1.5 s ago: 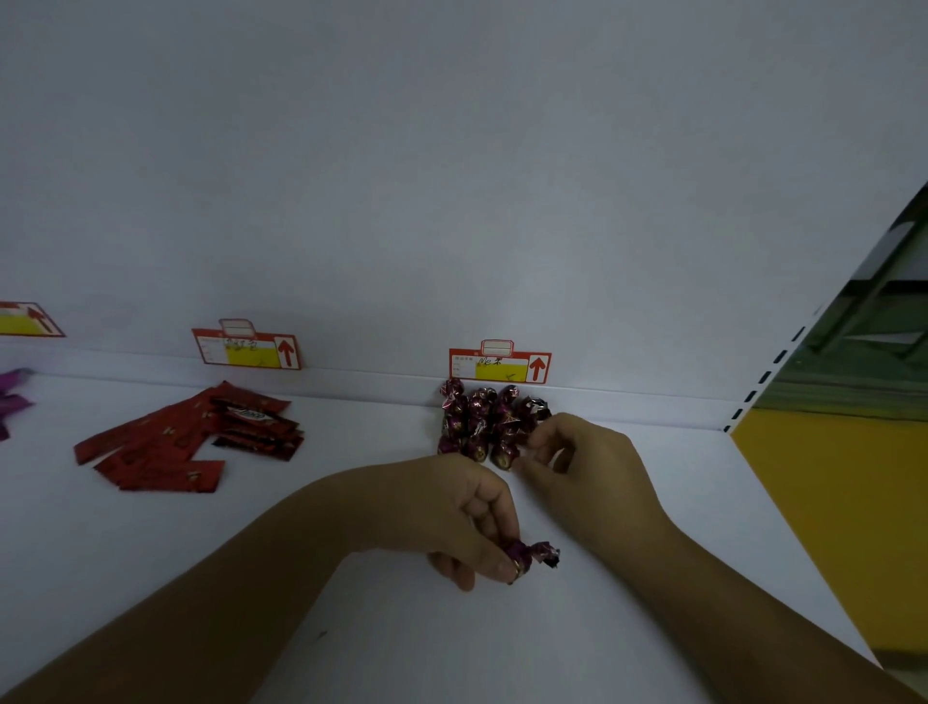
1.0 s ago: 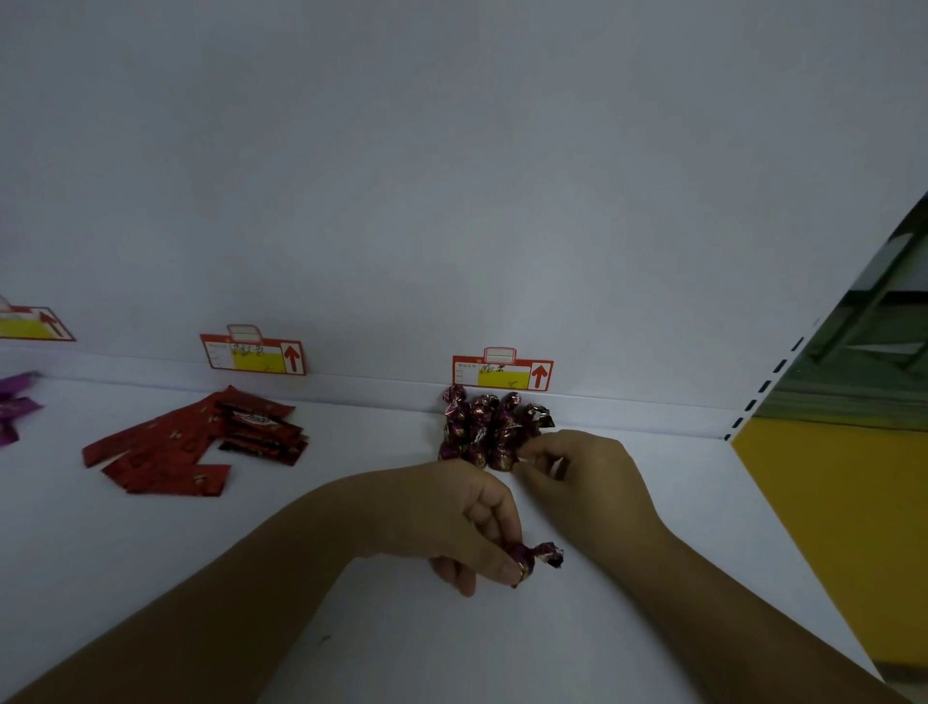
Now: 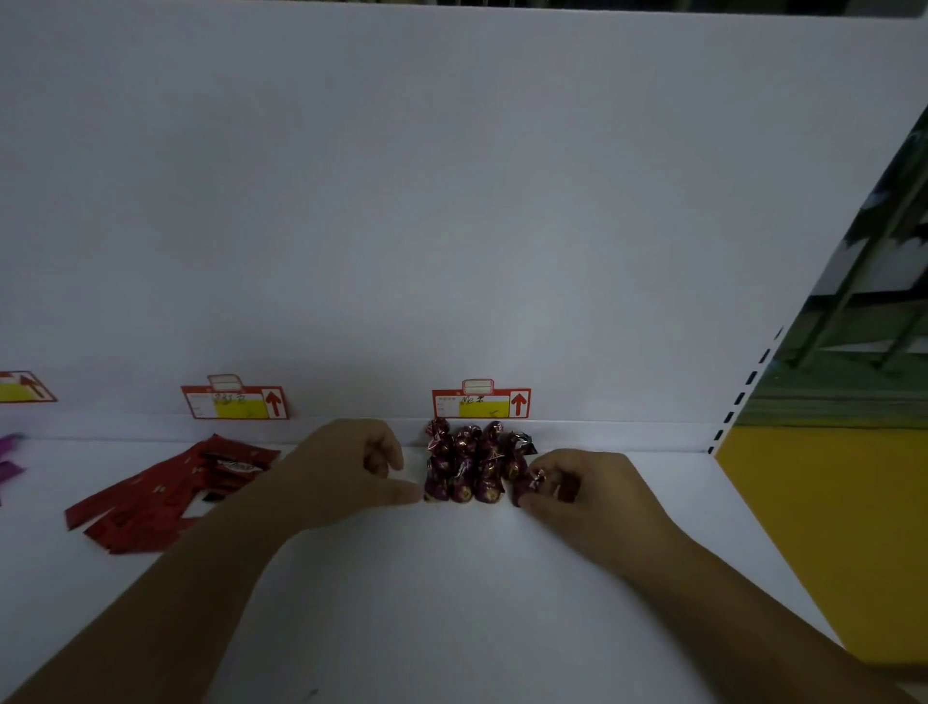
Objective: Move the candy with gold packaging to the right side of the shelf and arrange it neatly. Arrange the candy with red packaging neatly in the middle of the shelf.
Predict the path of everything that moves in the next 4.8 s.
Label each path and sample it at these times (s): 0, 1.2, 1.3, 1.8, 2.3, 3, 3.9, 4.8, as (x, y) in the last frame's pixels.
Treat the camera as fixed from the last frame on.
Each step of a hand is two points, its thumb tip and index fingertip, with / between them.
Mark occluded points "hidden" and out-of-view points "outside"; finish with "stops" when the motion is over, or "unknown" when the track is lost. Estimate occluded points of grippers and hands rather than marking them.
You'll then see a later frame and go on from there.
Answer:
left hand: (421, 495)/(396, 472) (458, 497)/(430, 474) (454, 496)/(429, 473) (449, 500)/(438, 465) (459, 510)/(431, 455) (148, 558)/(157, 543) (198, 525)/(211, 442) (211, 506)/(234, 462)
right hand: (515, 497)/(520, 487) (503, 497)/(516, 469) (502, 497)/(511, 465) (502, 498)/(518, 471) (539, 464)/(578, 491) (239, 697)/(248, 596) (212, 514)/(232, 463) (213, 520)/(227, 493)

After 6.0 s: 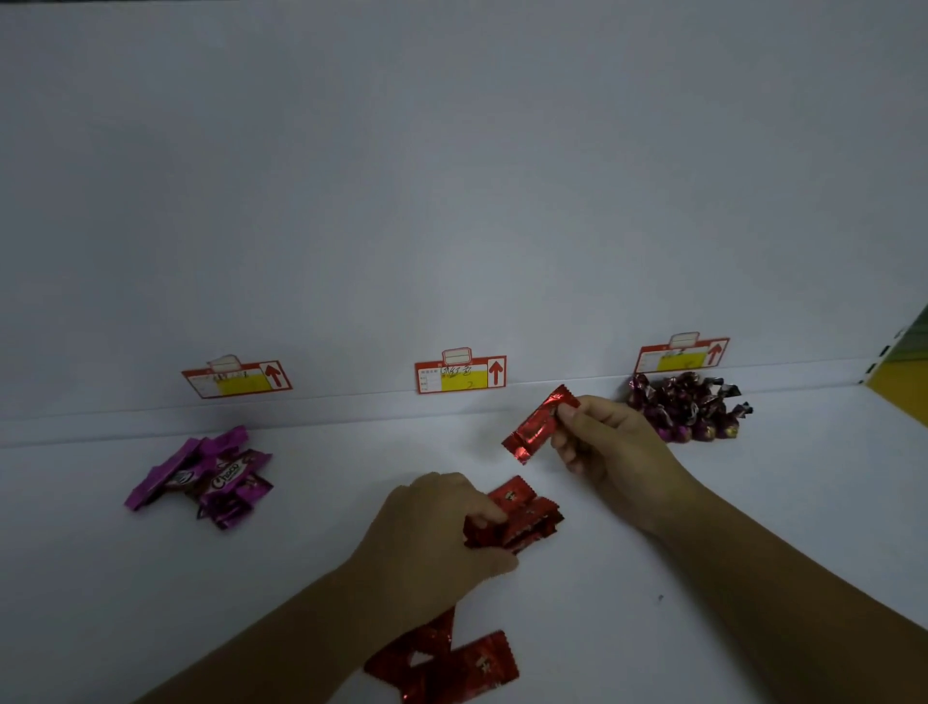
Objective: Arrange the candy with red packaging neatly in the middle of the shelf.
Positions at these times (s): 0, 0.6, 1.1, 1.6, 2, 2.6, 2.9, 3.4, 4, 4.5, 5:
red Choco candy packet: (539, 424) (542, 411) (506, 440) (488, 420) stops
red Choco candy packet: hidden (444, 452) (437, 429) (433, 418) stops
red Choco candy packet: (503, 498) (495, 506) (495, 506) (495, 506) (495, 506) (495, 506) (490, 509) (480, 457) (495, 478) (495, 466) (493, 449)
red Choco candy packet: hidden (418, 533) (418, 533) (418, 533) (418, 533) (418, 533) (418, 533) (422, 530) (410, 494) (416, 482) (429, 477)
left hand: (527, 542)/(521, 501) (420, 431)/(436, 434) (441, 444)/(451, 424) (443, 449)/(451, 413) (446, 452)/(456, 415) (438, 447)/(456, 416) (437, 462)/(435, 463) (439, 528)/(457, 486) (405, 463)/(393, 459) (411, 460)/(421, 471) (435, 493)/(460, 455)
right hand: (560, 411)/(553, 430) (560, 408)/(552, 410) (525, 445)/(519, 444) (496, 426)/(492, 429) (498, 416)/(491, 412) (506, 405)/(492, 398) (492, 501)/(470, 481) (484, 473)/(491, 457) (507, 479)/(489, 455) (502, 473)/(500, 460) (508, 450)/(493, 451)

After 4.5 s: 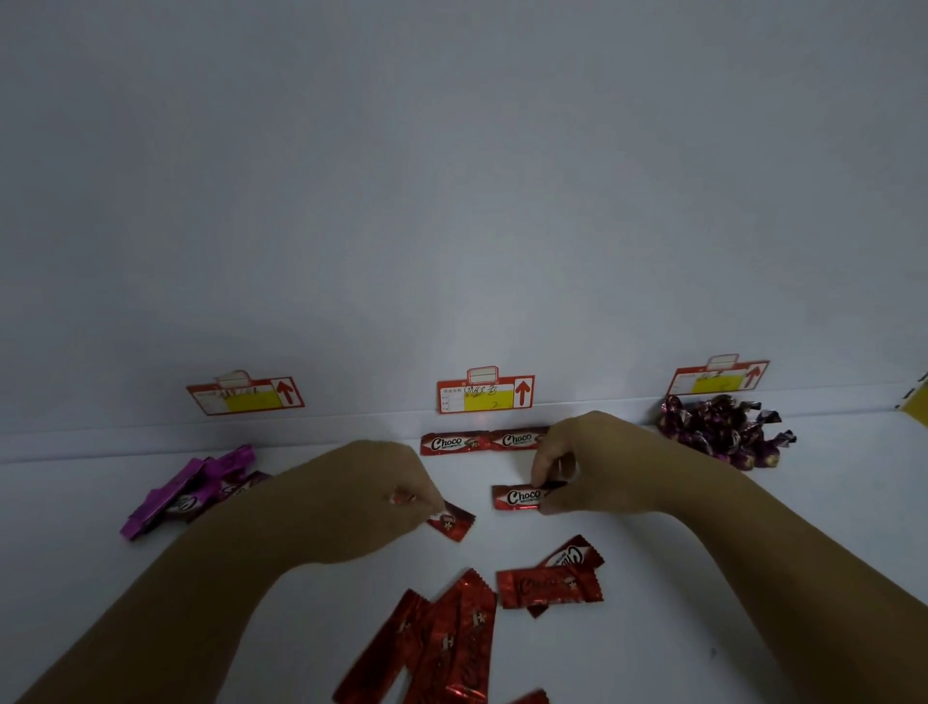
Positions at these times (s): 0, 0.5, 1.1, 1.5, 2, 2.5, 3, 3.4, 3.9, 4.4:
red Choco candy packet: (525, 496) (523, 479) (521, 480) (530, 465) (514, 465) (521, 461) stops
red Choco candy packet: (442, 515) (459, 511) (454, 478) (459, 470) (454, 464) (464, 466) stops
red Choco candy packet: (548, 586) (548, 586) (548, 586) (548, 586) (548, 586) (548, 586) (533, 554) (509, 514) (476, 511) (476, 511)
red Choco candy packet: (568, 560) (568, 560) (568, 560) (568, 560) (568, 560) (568, 560) (568, 560) (568, 560) (555, 576) (569, 556)
left hand: (435, 489)/(444, 500) (462, 527)/(486, 483) (466, 534)/(489, 478) (476, 530)/(499, 484) (475, 519)/(500, 466) (516, 533)/(539, 477) (541, 532)/(546, 542) (499, 488)/(519, 497) (470, 480)/(489, 460) (502, 553)/(509, 488)
right hand: (531, 503)/(528, 488) (536, 477)/(520, 478) (537, 482)/(521, 483) (538, 469)/(527, 459) (531, 478)/(520, 476) (539, 454)/(530, 456) (576, 532)/(559, 516) (518, 490)/(510, 490) (546, 589)/(540, 542) (540, 525)/(535, 480)

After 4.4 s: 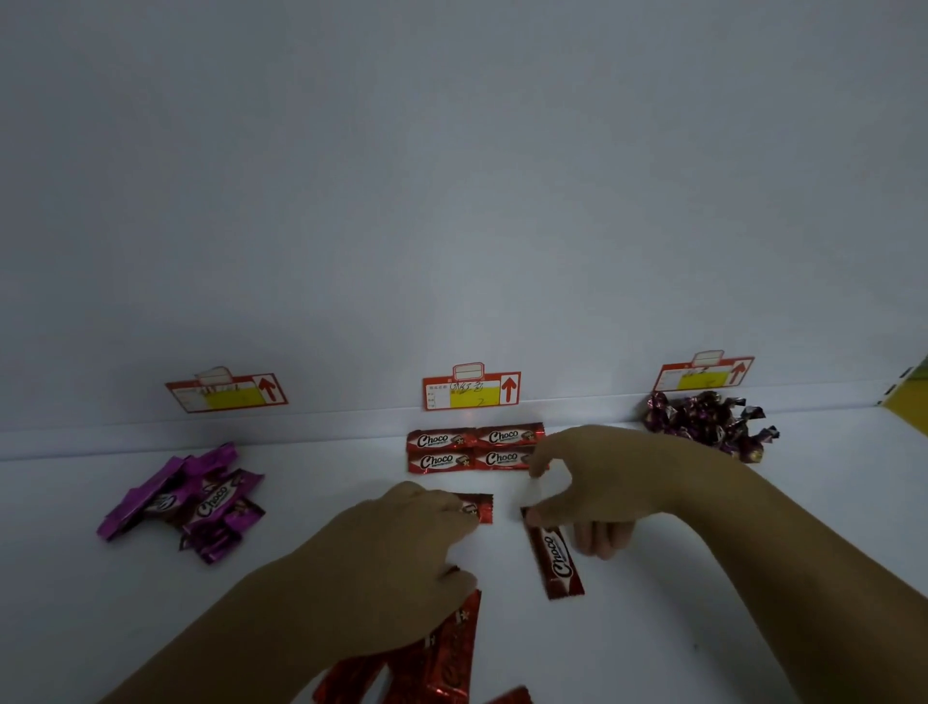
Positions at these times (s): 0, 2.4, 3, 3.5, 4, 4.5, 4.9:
red Choco candy packet: (461, 508) (442, 486) stops
red Choco candy packet: (554, 553) (513, 482) stops
red Choco candy packet: (455, 646) (454, 645) (514, 560) (532, 538) (536, 525) (513, 510) (513, 509)
red Choco candy packet: (510, 697) (510, 697) (463, 574) (441, 517) (458, 514) (444, 512) (442, 513)
right hand: (526, 521)/(521, 477) (468, 630)/(436, 584) (543, 552)/(551, 553) (567, 561)/(572, 552) (536, 541)/(552, 535) (520, 524)/(513, 507) (513, 544)/(502, 522)

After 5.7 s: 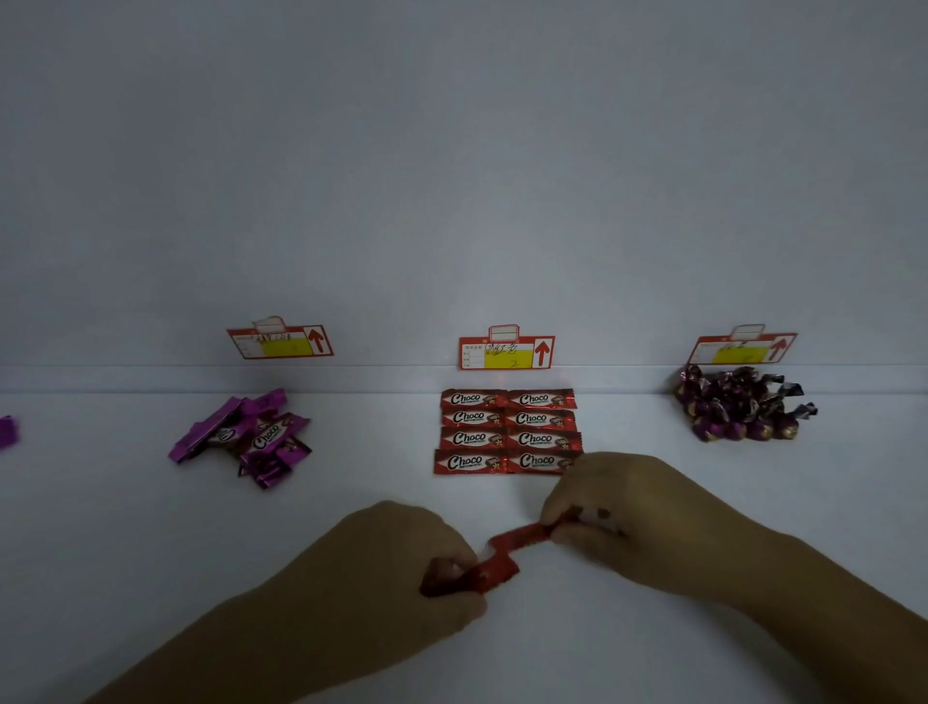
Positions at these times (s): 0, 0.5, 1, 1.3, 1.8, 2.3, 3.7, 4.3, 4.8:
red Choco candy packet: (528, 534) (538, 536) (511, 546) (534, 531) (482, 503) (478, 501) (477, 488) stops
red Choco candy packet: (469, 526) (478, 512) (507, 515) (583, 418) (555, 483) (549, 489) (545, 486) (536, 488) (527, 489)
red Choco candy packet: (398, 582) (398, 582) (398, 582) (398, 582) (398, 582) (398, 582) (398, 582) (388, 609) (438, 562)
right hand: (551, 534)/(543, 530) (550, 508)/(555, 510) (520, 535)/(515, 506) (584, 438)/(586, 420) (561, 497)/(562, 483) (553, 509)/(558, 492) (556, 503)/(548, 494) unknown

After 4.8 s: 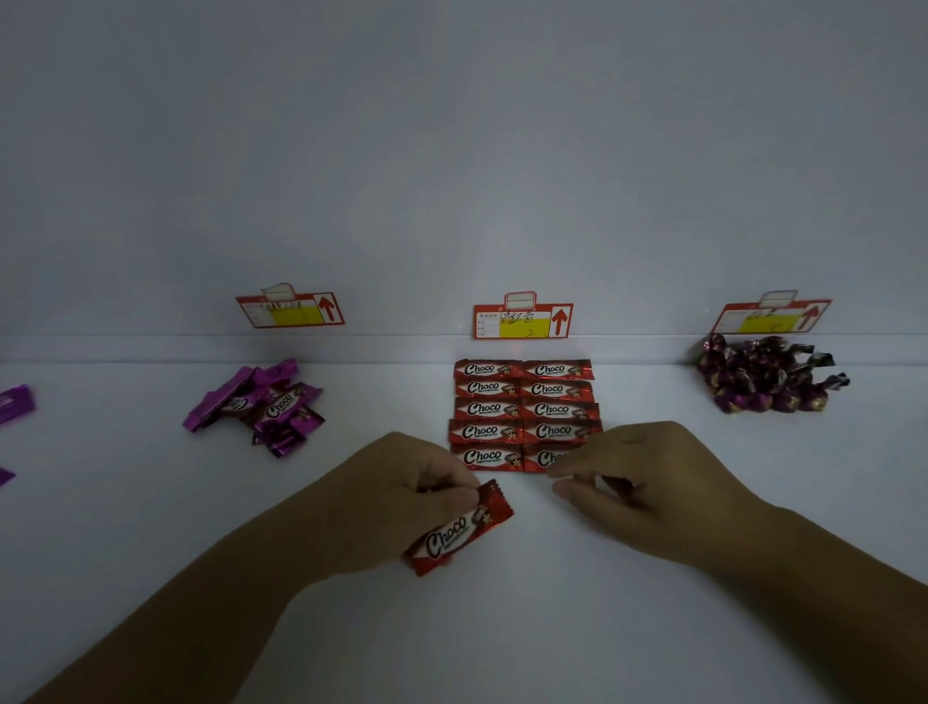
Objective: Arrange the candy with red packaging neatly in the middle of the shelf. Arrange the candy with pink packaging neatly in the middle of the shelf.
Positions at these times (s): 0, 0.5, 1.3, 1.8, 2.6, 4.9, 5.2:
red Choco candy packet: (457, 528) (490, 534) (484, 496) (484, 488) stops
bunch of pink Choco candy packets: (257, 406) (257, 406) (257, 406) (257, 406) (257, 406) hidden (173, 493)
pink Choco candy packet: hidden hidden hidden hidden hidden (272, 444) (278, 394)
left hand: (480, 488)/(485, 504) (510, 498)/(524, 495) (459, 480)/(423, 485) (451, 478)/(419, 486) (421, 440)/(408, 449) unknown
right hand: (551, 488)/(541, 474) (512, 542)/(509, 501) (521, 516)/(511, 502) (529, 497)/(516, 496) (498, 543)/(531, 563) (284, 470)/(281, 447) (284, 413)/(284, 411)

